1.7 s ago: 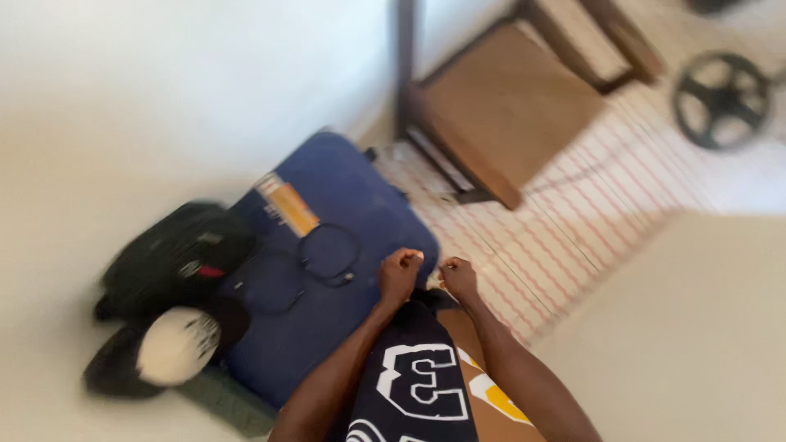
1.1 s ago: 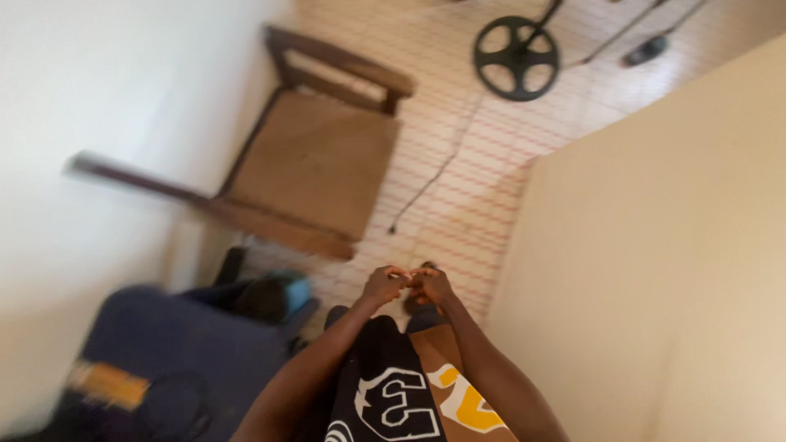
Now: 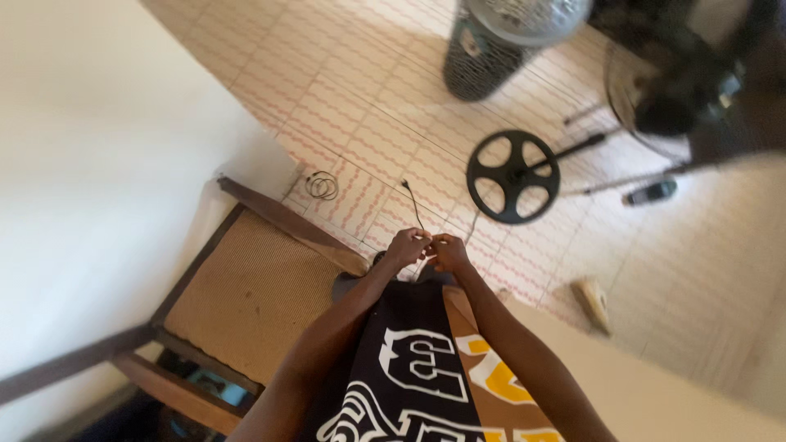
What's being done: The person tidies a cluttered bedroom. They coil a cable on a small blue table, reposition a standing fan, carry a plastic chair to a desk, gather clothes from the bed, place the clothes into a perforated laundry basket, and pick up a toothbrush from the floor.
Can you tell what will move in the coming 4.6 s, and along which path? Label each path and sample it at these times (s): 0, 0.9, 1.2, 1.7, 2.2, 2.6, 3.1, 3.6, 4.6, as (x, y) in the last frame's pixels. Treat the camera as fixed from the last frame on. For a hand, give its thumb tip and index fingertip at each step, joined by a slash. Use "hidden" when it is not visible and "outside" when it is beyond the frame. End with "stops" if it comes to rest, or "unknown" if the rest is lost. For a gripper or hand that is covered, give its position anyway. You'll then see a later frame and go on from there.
small coiled black cable: (322, 185) (322, 185) (322, 185) (331, 170) (367, 140) (391, 171) (356, 286) (348, 368) outside
left hand: (428, 238)/(428, 238) (368, 159)/(371, 170) (321, 155)/(310, 172) (317, 168)/(310, 170) (346, 134)/(347, 135) (373, 179)/(390, 187) (340, 316)/(352, 303) (334, 402)/(344, 380) outside
right hand: (426, 239)/(426, 238) (384, 138)/(385, 140) (348, 134)/(350, 137) (355, 144)/(356, 144) (363, 114)/(366, 133) (374, 152)/(381, 160) (350, 250)/(348, 255) (336, 364)/(338, 366) outside

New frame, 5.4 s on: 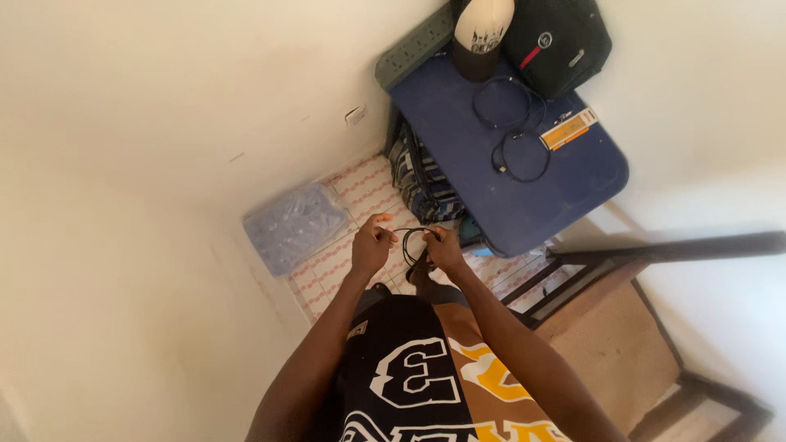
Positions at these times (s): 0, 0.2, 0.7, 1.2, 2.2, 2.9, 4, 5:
small coiled black cable: (415, 246) (416, 227) (419, 215) (428, 190) (478, 162) (545, 141) stops
black cable loop with silver USB plug: (523, 156) (523, 156) (523, 156) (523, 156) (523, 156) (532, 228) (512, 244) (510, 208)
left hand: (390, 229)/(389, 218) (399, 222)/(400, 219) (398, 187)/(400, 191) (416, 176)/(414, 161) (462, 177)/(466, 169) (504, 236)/(489, 236) (484, 234)/(474, 231) (484, 191)/(473, 179)
right hand: (425, 231)/(423, 239) (427, 212)/(425, 216) (425, 189)/(429, 193) (432, 180)/(429, 184) (475, 190)/(472, 204) (527, 254)/(553, 258) (499, 278)/(503, 276) (521, 219)/(516, 222)

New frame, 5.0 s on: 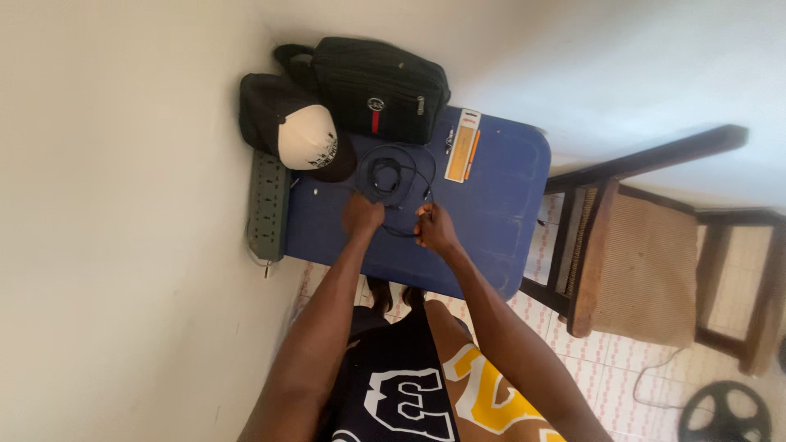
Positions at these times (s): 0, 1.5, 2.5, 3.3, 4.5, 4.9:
black cable loop with silver USB plug: (400, 214) (398, 216) (378, 229) (378, 229) hidden hidden
left hand: (374, 205)/(359, 198) (367, 209)/(374, 192) (363, 296)/(364, 295) (461, 407)/(462, 400) outside outside
right hand: (420, 209)/(419, 213) (431, 229)/(431, 223) (415, 257)/(414, 261) outside outside outside

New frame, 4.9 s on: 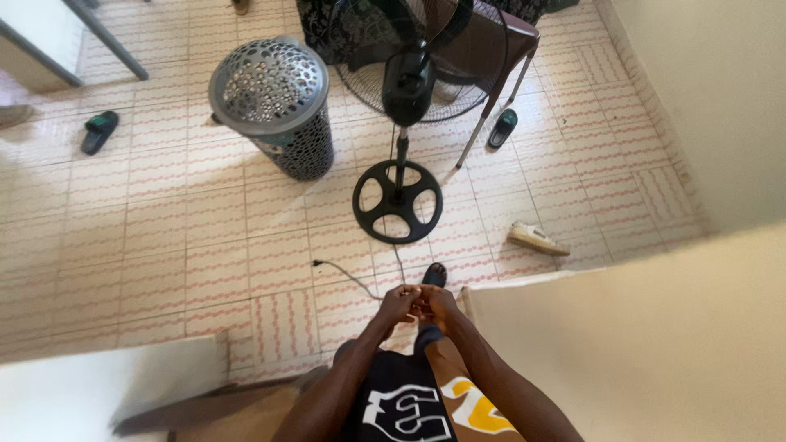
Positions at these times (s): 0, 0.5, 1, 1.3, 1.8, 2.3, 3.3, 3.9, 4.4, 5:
black standing fan: (407, 98) (407, 98) outside outside outside outside (575, 202) outside outside outside
left hand: (416, 291)/(419, 291) (403, 164)/(408, 168) (372, 115)/(377, 121) (366, 106)/(375, 106) (386, 87)/(388, 80) (416, 89)/(403, 105) (455, 347)/(440, 362) (469, 404)/(463, 414) outside outside
right hand: (424, 288)/(417, 289) (442, 172)/(440, 178) (476, 112)/(471, 115) (476, 45)/(472, 56) (422, 19)/(417, 39) (413, 21)/(418, 31) (416, 234)/(413, 256) (434, 301)/(443, 308) (348, 404)/(356, 403) outside

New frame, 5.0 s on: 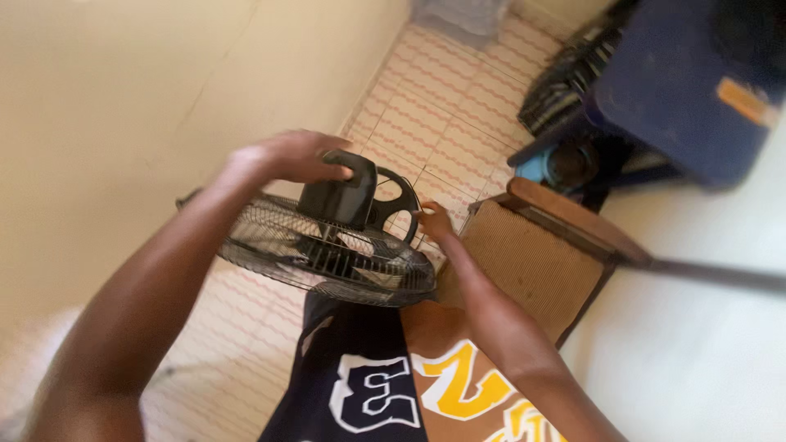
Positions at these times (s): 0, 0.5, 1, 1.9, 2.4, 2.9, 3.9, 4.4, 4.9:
black standing fan: (329, 227) (325, 244) (291, 277) stops
left hand: (349, 176)/(349, 143) (117, 359)/(120, 350) (385, 324)/(385, 322) (474, 310)/(470, 317) (541, 200)/(549, 223) (498, 260)/(501, 286) (520, 175)/(517, 196) (547, 109)/(550, 123) (420, 21)/(424, 43)
right hand: (412, 212)/(420, 203) (353, 221)/(350, 211) (424, 235)/(436, 235) (497, 283)/(473, 273) (501, 355)/(474, 366) (510, 271)/(494, 274) (551, 246)/(533, 244) (525, 134)/(533, 134) (409, 127)/(411, 116)

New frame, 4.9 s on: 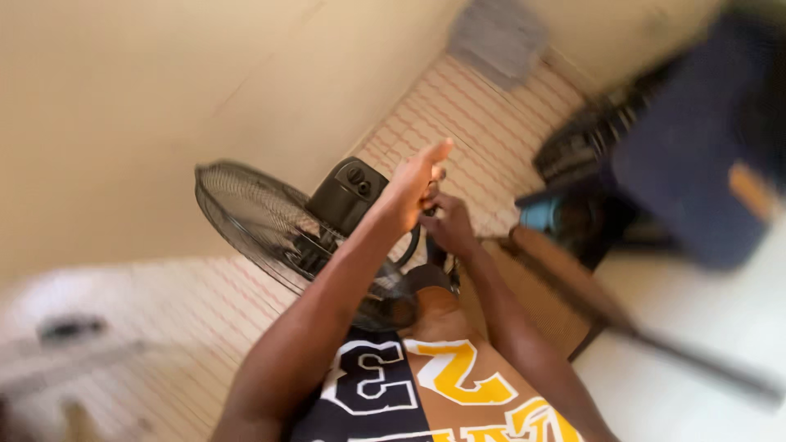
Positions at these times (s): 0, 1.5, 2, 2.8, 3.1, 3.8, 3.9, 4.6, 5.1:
left hand: (443, 144)/(444, 160) (331, 226)/(317, 227) (344, 257)/(349, 268) (283, 219)/(284, 232) (286, 224)/(289, 233) (302, 233)/(309, 243) (306, 239)/(311, 245) (276, 239)/(273, 252) (265, 238)/(268, 259)
right hand: (416, 214)/(421, 204) (334, 228)/(324, 230) (317, 218)/(319, 209) (259, 178)/(256, 180) (242, 184)/(236, 188) (270, 209)/(256, 210) (270, 211)/(252, 213) (232, 205)/(229, 212) (228, 211)/(223, 217)

